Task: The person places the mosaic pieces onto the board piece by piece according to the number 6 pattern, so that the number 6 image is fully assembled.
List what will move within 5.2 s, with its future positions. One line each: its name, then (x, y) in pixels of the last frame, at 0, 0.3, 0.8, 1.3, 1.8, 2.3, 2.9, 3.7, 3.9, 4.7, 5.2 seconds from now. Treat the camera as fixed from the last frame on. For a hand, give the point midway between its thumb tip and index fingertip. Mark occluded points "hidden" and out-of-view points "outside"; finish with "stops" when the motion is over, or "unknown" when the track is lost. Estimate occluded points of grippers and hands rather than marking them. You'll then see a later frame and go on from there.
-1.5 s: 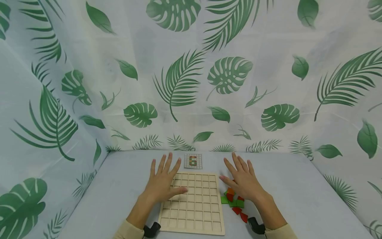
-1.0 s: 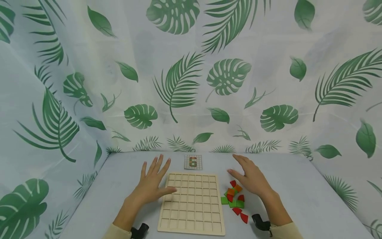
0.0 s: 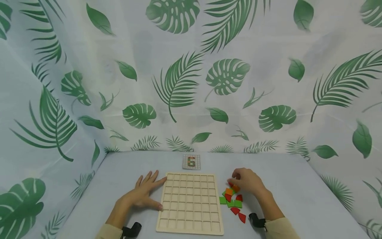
red quarter-circle mosaic piece: (231, 184) (230, 183) (230, 181) (224, 174) (202, 171) (189, 174) (185, 179) (184, 184) stops
right hand: (236, 181) (237, 183) (235, 182) (228, 175) (208, 170) (196, 172) (191, 177) (190, 182) (190, 183) (192, 181) (212, 172)

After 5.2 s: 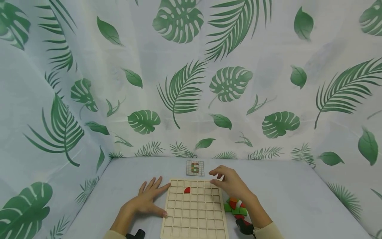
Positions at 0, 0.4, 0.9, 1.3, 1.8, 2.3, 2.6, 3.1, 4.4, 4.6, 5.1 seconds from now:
orange square mosaic piece: (234, 198) (234, 198) (234, 198) (234, 197) (233, 196) (233, 195) (234, 195) (220, 179) (196, 184) (195, 186) (195, 189)
right hand: (216, 178) (230, 181) (237, 194) (238, 198) (239, 198) (238, 198) (239, 195) (225, 179) (200, 182) (200, 184) (200, 187)

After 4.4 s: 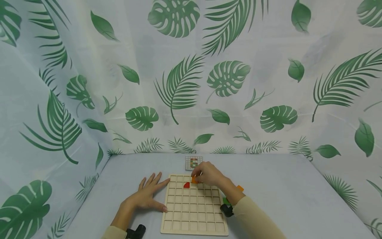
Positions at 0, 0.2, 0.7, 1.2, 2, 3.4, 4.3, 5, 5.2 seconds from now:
right hand: (199, 178) (199, 179) (199, 182) (199, 184) (198, 185) (225, 181) (235, 200) stops

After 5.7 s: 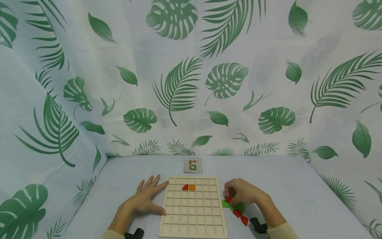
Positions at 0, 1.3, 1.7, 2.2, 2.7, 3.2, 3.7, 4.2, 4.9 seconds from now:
red quarter-circle mosaic piece: (229, 199) (214, 169) (206, 171) (202, 176) (201, 179) (198, 186) stops
right hand: (234, 200) (219, 172) (211, 172) (207, 174) (205, 178) (203, 184) (204, 185) (204, 187) (204, 189)

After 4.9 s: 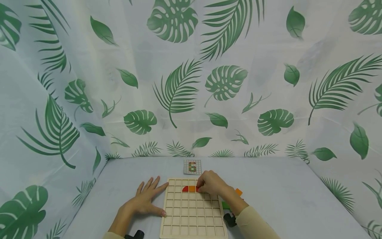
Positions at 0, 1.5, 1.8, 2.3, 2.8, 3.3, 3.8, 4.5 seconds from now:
green square mosaic piece: (240, 208) (240, 208) (240, 208) (240, 208) (240, 208) (241, 208) (240, 207) (232, 191)
right hand: (204, 190) (228, 192) (230, 196) (242, 206) (244, 209) (246, 208) (245, 207) (238, 189)

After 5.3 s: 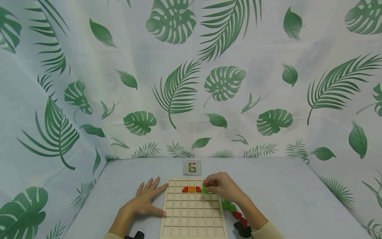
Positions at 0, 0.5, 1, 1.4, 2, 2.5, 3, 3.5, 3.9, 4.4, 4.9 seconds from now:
green square mosaic piece: (205, 190) (193, 190) (187, 190) (184, 191) (184, 193) stops
right hand: (211, 188) (199, 188) (193, 187) (191, 188) (190, 190) (189, 193) (189, 195) (201, 188) (216, 181) (227, 181) (236, 184)

